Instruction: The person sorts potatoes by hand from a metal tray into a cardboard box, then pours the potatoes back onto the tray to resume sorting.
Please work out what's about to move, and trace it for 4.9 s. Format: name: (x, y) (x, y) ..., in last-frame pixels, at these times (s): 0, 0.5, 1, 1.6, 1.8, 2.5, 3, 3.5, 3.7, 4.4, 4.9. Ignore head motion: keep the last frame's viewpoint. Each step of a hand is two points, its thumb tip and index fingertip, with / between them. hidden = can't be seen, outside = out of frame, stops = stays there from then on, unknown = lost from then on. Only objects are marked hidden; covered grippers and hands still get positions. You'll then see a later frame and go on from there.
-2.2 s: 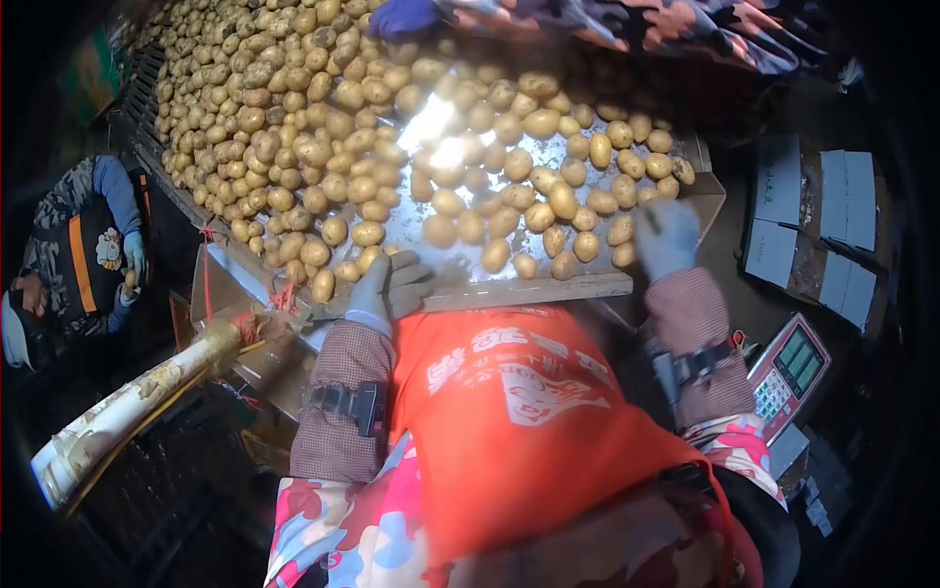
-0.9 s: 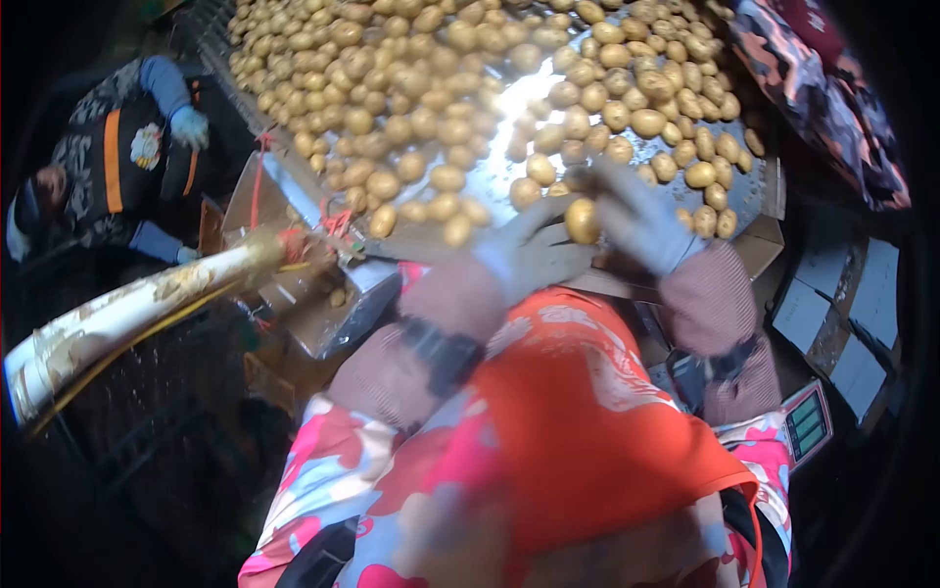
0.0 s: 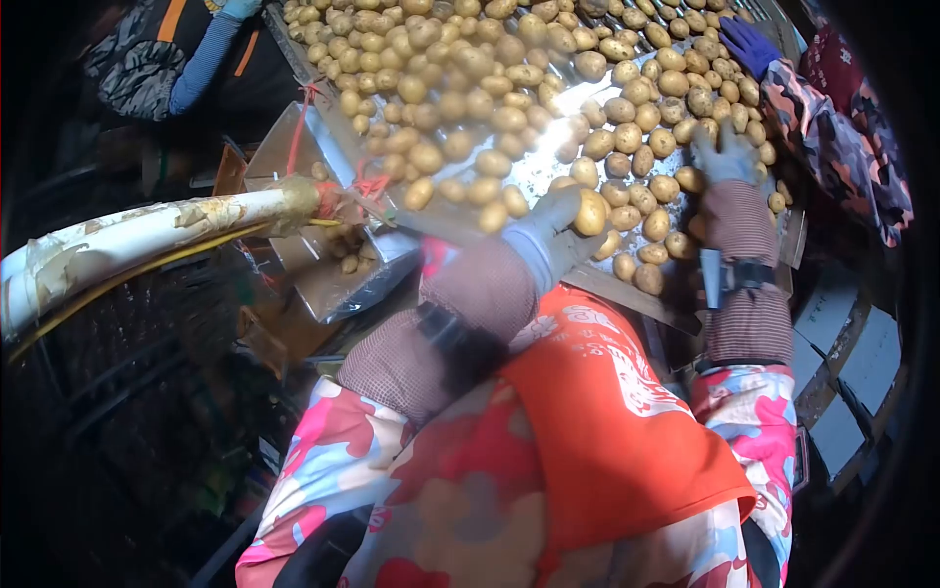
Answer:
smooth yellow potato: (589, 213) (573, 222) (420, 289) hidden hidden hidden hidden hidden hidden hidden hidden
oblong blemished potato: hidden hidden hidden hidden hidden hidden (774, 218) (731, 147) (723, 157) hidden hidden
left hand: (593, 239)/(603, 205) (581, 234)/(592, 212) (393, 268)/(417, 264) (348, 288)/(378, 284) (469, 236)/(500, 246) (507, 187)/(533, 209) (503, 187)/(531, 210) (509, 206)/(533, 214) (517, 212)/(543, 210) (312, 262)/(331, 251) (552, 234)/(575, 234)
right hand: (698, 136)/(719, 119) (725, 238)/(735, 210) (591, 207)/(591, 167) (621, 243)/(620, 205) (677, 266)/(686, 237) (600, 168)/(613, 130) (754, 235)/(764, 222) (721, 151)/(737, 140) (704, 172)/(719, 152) (679, 190)/(686, 165) (664, 181)/(668, 145)

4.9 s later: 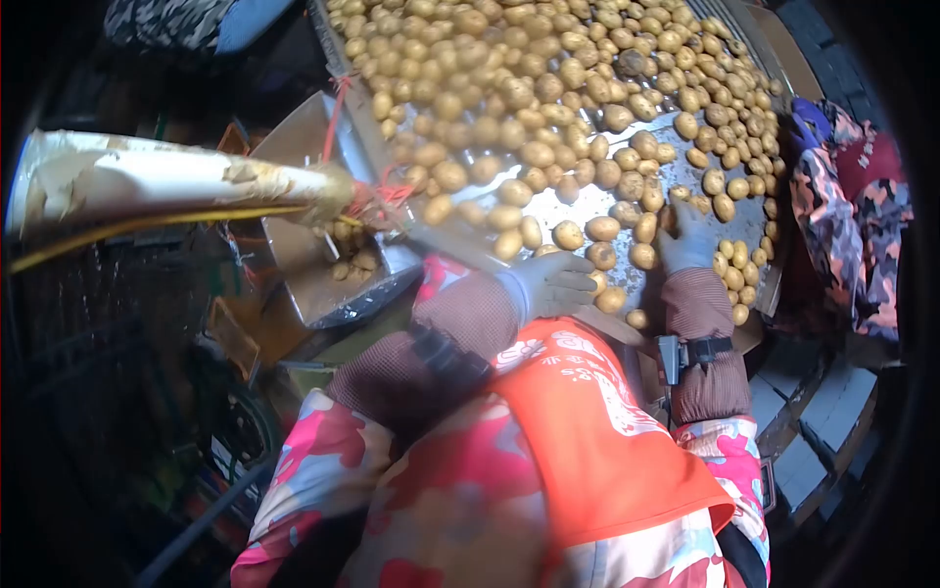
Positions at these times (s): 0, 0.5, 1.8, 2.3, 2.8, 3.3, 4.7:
small yellow potato: (668, 220) (350, 291) hidden hidden hidden hidden hidden
left hand: (565, 267)/(584, 269) (365, 276)/(370, 262) (464, 222)/(487, 215) (479, 184)/(508, 186) (484, 189)/(508, 194) (429, 219)/(441, 217) (506, 199)/(504, 186)
right hand: (666, 230)/(675, 198) (622, 157)/(625, 137) (621, 86)/(622, 67) (494, 9)/outside (476, 108)/(457, 92) (555, 165)/(549, 145) (585, 54)/(575, 39)

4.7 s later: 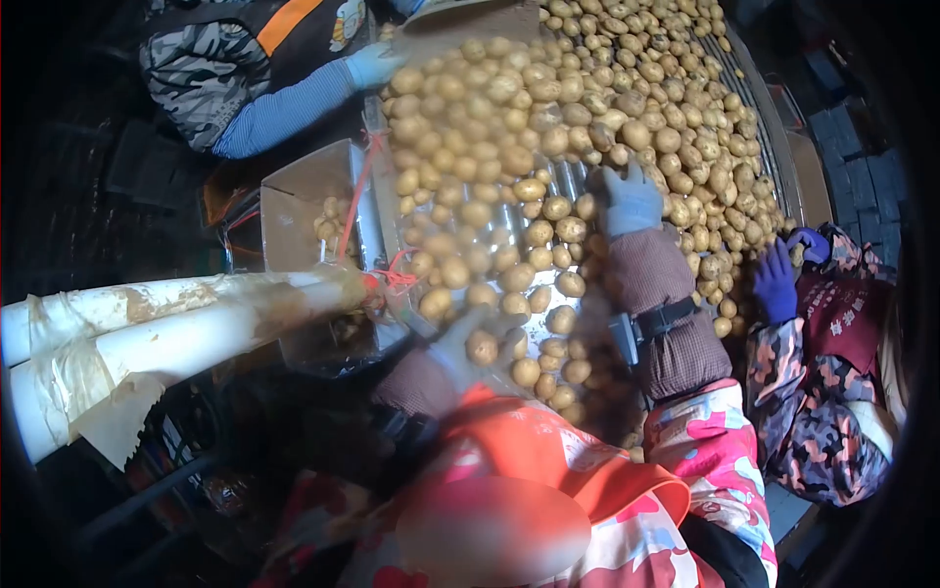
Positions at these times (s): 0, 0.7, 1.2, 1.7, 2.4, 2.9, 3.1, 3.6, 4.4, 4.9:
brownish potato: (482, 347) (476, 357) (314, 387) hidden hidden hidden hidden hidden hidden hidden
tan oval potato: (618, 156) (499, 330) (313, 361) hidden hidden hidden hidden hidden hidden hidden
left hand: (496, 341)/(498, 313) (498, 336)/(501, 325) (314, 356)/(320, 346) (391, 346)/(396, 349) (474, 370)/(485, 373) (516, 341)/(522, 351) (517, 342)/(521, 353) (519, 342)/(524, 354) (513, 337)/(523, 350) (520, 358)/(520, 347)
right hand: (612, 195)/(609, 176) (601, 184)/(600, 151) (565, 323)/(563, 299) (407, 397)/(394, 367) (569, 388)/(580, 369) (703, 398)/(714, 388) (656, 340)/(675, 328) (626, 442)/(644, 432) (630, 411)/(650, 395) (579, 381)/(583, 368)

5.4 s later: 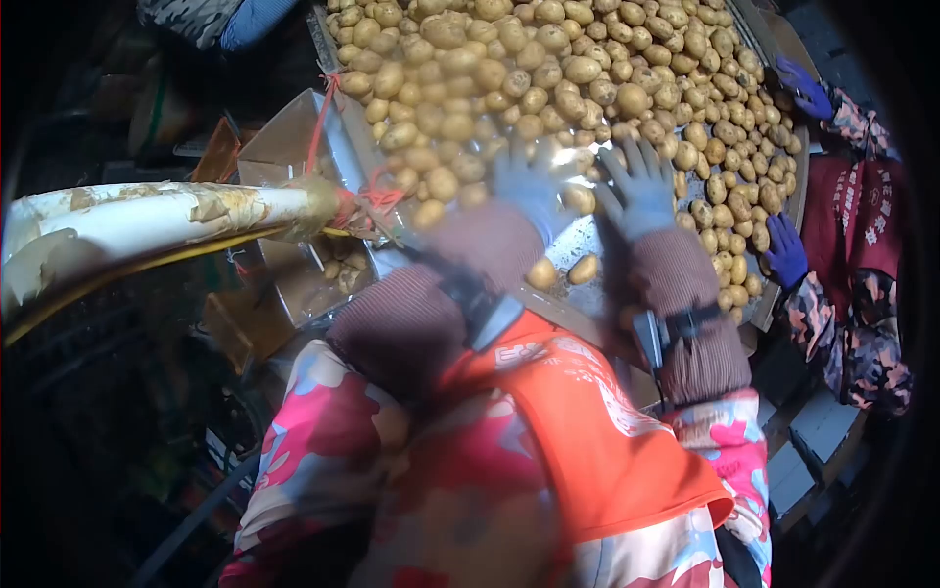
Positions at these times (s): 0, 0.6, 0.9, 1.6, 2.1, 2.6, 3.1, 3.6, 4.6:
small oval potato: hidden hidden hidden hidden (537, 275) (530, 241) (520, 261) (486, 252) hidden
small yellow potato: hidden hidden hidden hidden (546, 257) (538, 250) (532, 244) (499, 234) hidden
left hand: (575, 208)/(573, 164) (576, 161)/(576, 136) (576, 172)/(574, 147) (569, 222)/(571, 214) (547, 238)/(565, 246) (536, 206)/(527, 182) (519, 226)/(541, 226) (480, 205)/(518, 205) (351, 313)/(380, 310)
right hand: (607, 185)/(606, 147) (655, 306)/(665, 279) (658, 305)/(669, 279) (622, 192)/(631, 176) (638, 291)/(643, 269) (593, 214)/(600, 204) (596, 161)/(604, 143) (567, 222)/(569, 194) (703, 316)/(730, 299)

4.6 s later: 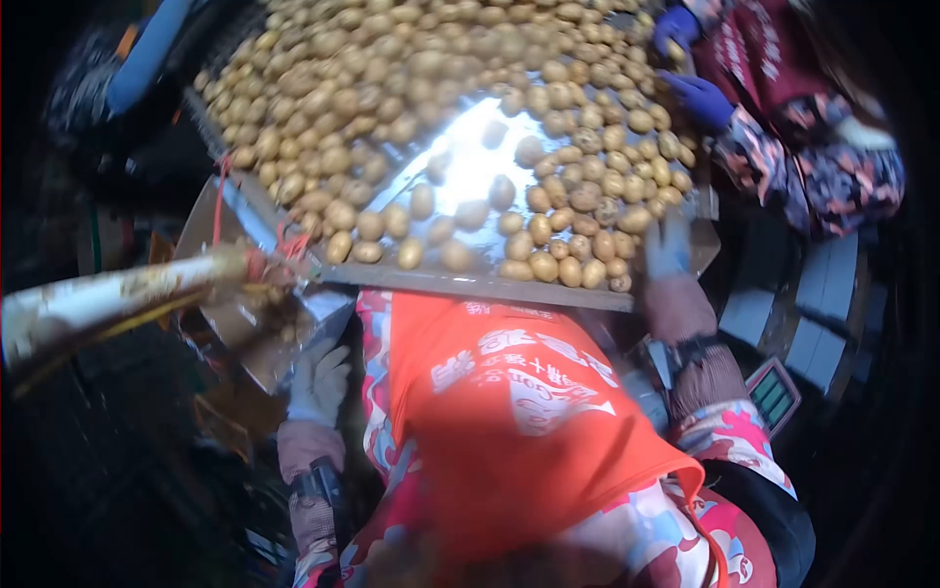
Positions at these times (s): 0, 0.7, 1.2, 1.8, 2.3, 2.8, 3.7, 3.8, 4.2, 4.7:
round yellow potato: hidden hidden hidden hidden (426, 288) (290, 364) hidden hidden hidden hidden
spotted potato: hidden hidden (513, 213) (513, 213) (493, 203) (280, 336) hidden hidden hidden hidden
large round potato: hidden hidden hidden hidden hidden hidden hidden hidden (420, 241) (354, 301)
left hand: (303, 359)/(329, 348) (420, 222)/(445, 243) (417, 222)/(445, 240) (475, 219)/(482, 206) (431, 246)/(447, 241) (267, 327)/(288, 312) (446, 272)/(445, 262) (447, 263)/(446, 248) (404, 214)/(435, 202) (326, 282)/(351, 268)
right hand: (639, 231)/(659, 204) (569, 270)/(563, 244) (599, 218)/(601, 185) (607, 237)/(612, 204) (506, 201)/(487, 181) (583, 114)/(598, 87) (550, 95)/(543, 81) (512, 129)/(507, 104) (506, 200)/(496, 179) (485, 257)/(468, 232)

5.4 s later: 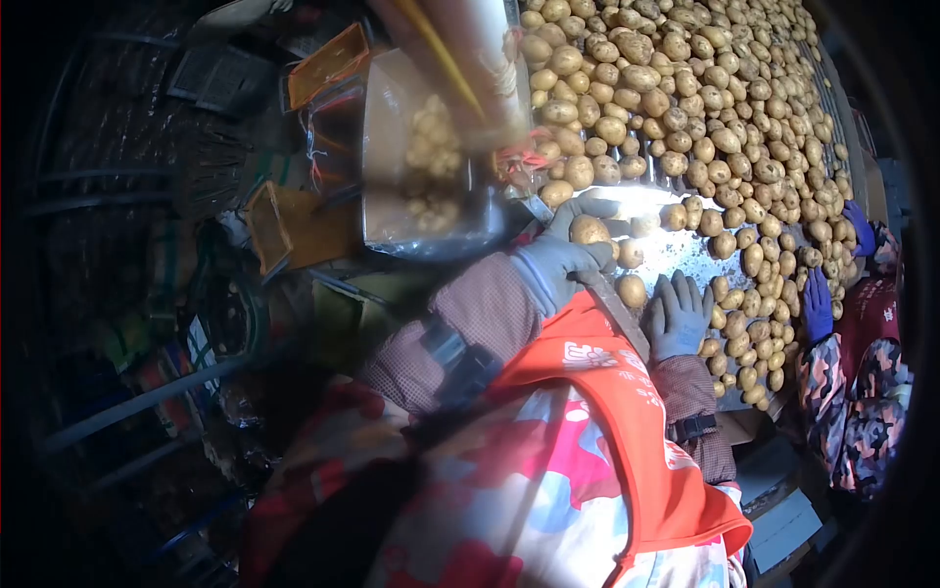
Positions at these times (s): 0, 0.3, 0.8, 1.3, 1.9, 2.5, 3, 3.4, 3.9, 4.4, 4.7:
large round potato: (589, 232) (578, 229) (584, 233) (621, 254) (622, 263) hidden hidden hidden hidden hidden hidden
left hand: (609, 251)/(608, 217) (603, 236)/(599, 214) (616, 243)/(614, 220) (635, 275)/(639, 238) (625, 221)/(643, 247) (653, 238)/(657, 264) (644, 233)/(642, 260) (644, 232)/(646, 259) (637, 230)/(641, 257) (644, 245)/(645, 255) (689, 278)/(698, 277)
right hand: (661, 305)/(665, 278) (663, 302)/(665, 280) (663, 305)/(667, 279) (672, 308)/(678, 284) (752, 338)/(763, 326) (722, 377)/(745, 365) (776, 276)/(798, 276) (714, 369)/(725, 356) (760, 358)/(765, 349) (768, 305)/(777, 313) (751, 293)/(763, 276)

